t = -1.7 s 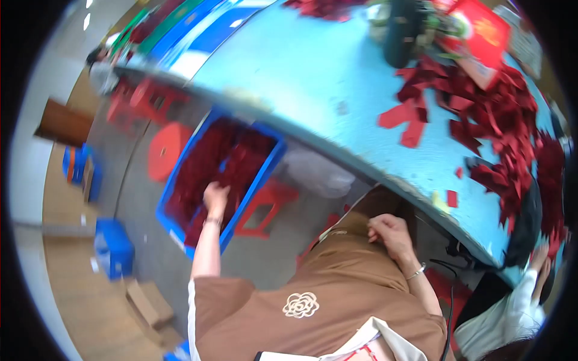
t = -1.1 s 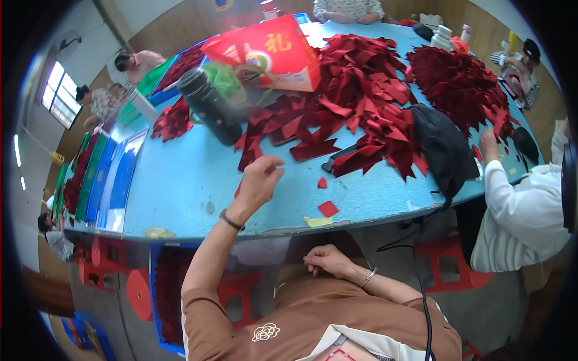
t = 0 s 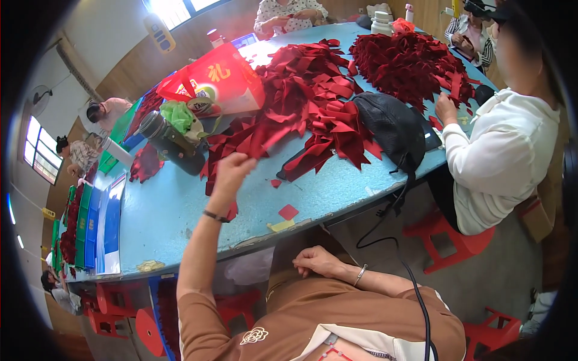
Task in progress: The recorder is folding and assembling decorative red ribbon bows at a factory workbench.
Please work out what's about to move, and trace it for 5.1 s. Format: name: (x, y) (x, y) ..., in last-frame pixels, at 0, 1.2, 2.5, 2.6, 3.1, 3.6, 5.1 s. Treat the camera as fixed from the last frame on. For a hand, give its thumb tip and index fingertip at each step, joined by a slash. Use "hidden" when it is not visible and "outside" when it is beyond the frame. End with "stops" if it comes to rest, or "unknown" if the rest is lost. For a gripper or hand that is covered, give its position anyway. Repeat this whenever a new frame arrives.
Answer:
red satin ribbon strip with notched ends: (269, 144) (243, 256) (210, 334) (211, 332) (212, 311) (212, 291) (407, 201)
left hand: (250, 162)/(249, 162) (244, 277)/(244, 266) (208, 348)/(216, 348) (202, 339)/(211, 341) (203, 318)/(211, 313) (205, 300)/(210, 298) (404, 208)/(405, 208)
right hand: (293, 261)/(294, 267) (245, 256)/(241, 255) (219, 324)/(221, 324) (219, 322)/(217, 319) (222, 306)/(215, 298) (226, 286)/(221, 285) (416, 197)/(404, 199)

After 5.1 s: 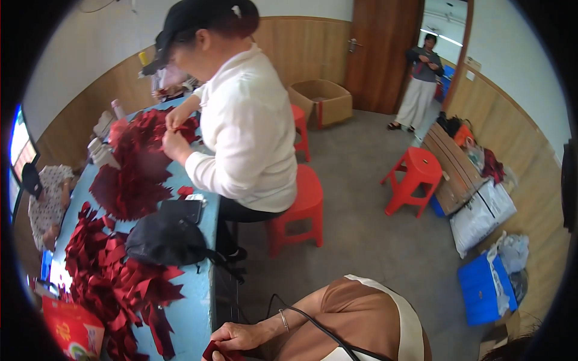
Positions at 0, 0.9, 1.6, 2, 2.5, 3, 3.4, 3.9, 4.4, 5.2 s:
red satin ribbon strip with notched ends: (217, 351) outside outside outside outside outside hidden outside outside outside
left hand: (222, 355)/(224, 350) outside outside outside outside unknown
right hand: (214, 347)/(213, 354) outside outside outside outside outside unknown

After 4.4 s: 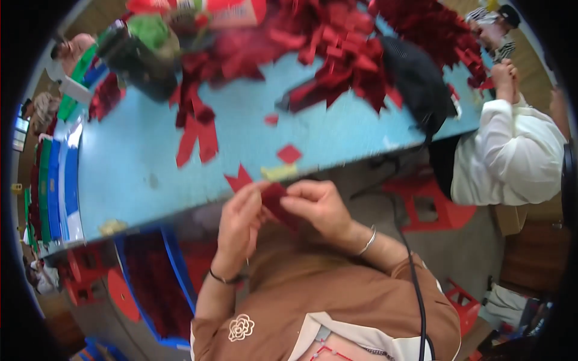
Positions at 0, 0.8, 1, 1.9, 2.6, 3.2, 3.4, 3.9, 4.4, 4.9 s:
red satin ribbon strip with notched ends: (275, 200) (280, 212) (277, 214) (264, 233) (270, 228) (273, 228) (274, 227) (275, 223) (264, 222) (263, 228)
left hand: (258, 193)/(268, 182) (272, 208)/(276, 200) (269, 219)/(270, 200) (256, 228)/(257, 218) (257, 229)/(260, 216) (258, 221)/(248, 208) (258, 221)/(247, 206) (267, 224)/(257, 206) (258, 234)/(255, 215) (255, 231)/(255, 219)
right hand: (286, 202)/(282, 203) (287, 216)/(281, 219) (286, 217)/(280, 218) (277, 242)/(269, 241) (282, 232)/(277, 235) (287, 240)/(294, 242) (293, 240)/(300, 239) (281, 234)/(280, 228) (272, 228)/(261, 218) (268, 238)/(257, 228)

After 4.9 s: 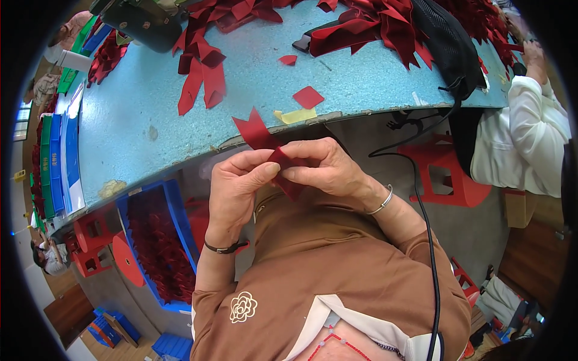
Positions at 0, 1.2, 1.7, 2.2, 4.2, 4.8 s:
red satin ribbon strip with notched ends: (281, 162) (305, 148) (294, 159) (267, 162) (268, 149) (271, 156)
left hand: (270, 166)/(271, 150) (289, 140)/(282, 133) (272, 147)/(269, 131) (247, 151)/(251, 139) (266, 153)/(257, 133) (269, 163)/(270, 151)
right hand: (287, 176)/(273, 162) (319, 157)/(321, 155) (306, 170)/(303, 156) (285, 167)/(279, 159) (280, 148)/(271, 142) (281, 159)/(277, 153)

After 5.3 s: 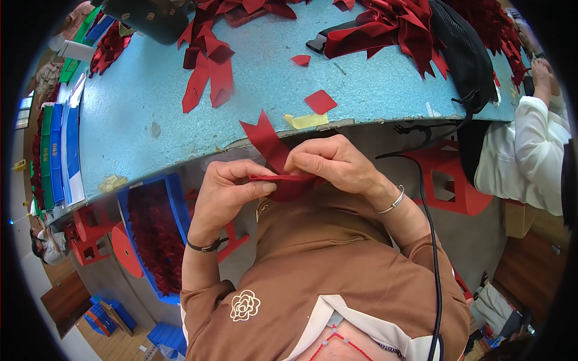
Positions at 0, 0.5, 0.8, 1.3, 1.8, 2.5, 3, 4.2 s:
red satin ribbon strip with notched ends: (285, 181) (237, 172) (202, 155) (188, 124) (179, 120) (405, 43) (438, 51) (230, 132)
left hand: (271, 189)/(273, 179) (216, 175)/(216, 167) (181, 162)/(180, 154) (161, 142)/(162, 138) (165, 135)/(167, 131) (267, 89)/(273, 83) (319, 77)/(320, 68) (218, 141)/(220, 127)
right hand: (296, 167)/(291, 169) (253, 172)/(249, 162) (228, 141)/(220, 136) (271, 70)/(261, 64) (187, 106)/(176, 97) (320, 83)/(314, 78) (370, 81)/(363, 75) (236, 131)/(229, 122)

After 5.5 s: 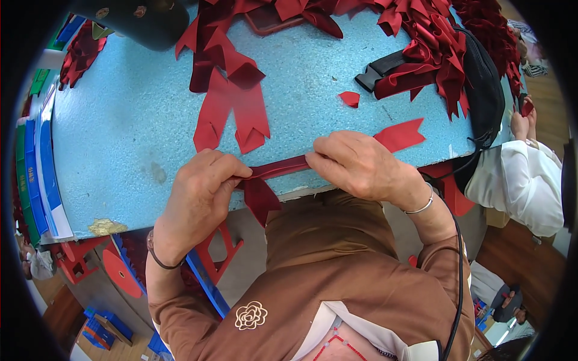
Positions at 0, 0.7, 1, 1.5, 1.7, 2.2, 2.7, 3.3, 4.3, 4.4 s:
red satin ribbon strip with notched ends: (284, 167) (310, 152) (305, 158) (294, 162) (293, 160) (299, 162) (313, 176) (327, 199) (326, 215) (325, 215)
left hand: (236, 178)/(243, 173) (233, 166)/(245, 158) (231, 168)/(242, 163) (226, 170)/(235, 163) (226, 165)/(236, 158) (235, 167)/(245, 161) (236, 197)/(253, 191) (240, 221)/(254, 218) (247, 234)/(262, 230) (245, 231)/(260, 227)
right hand: (331, 169)/(317, 156) (355, 147)/(343, 129) (340, 156)/(341, 138) (348, 166)/(343, 157) (346, 172)/(338, 159) (355, 174)/(343, 155) (366, 181)/(358, 163) (392, 200)/(385, 182) (358, 232)/(345, 226) (298, 232)/(288, 224)

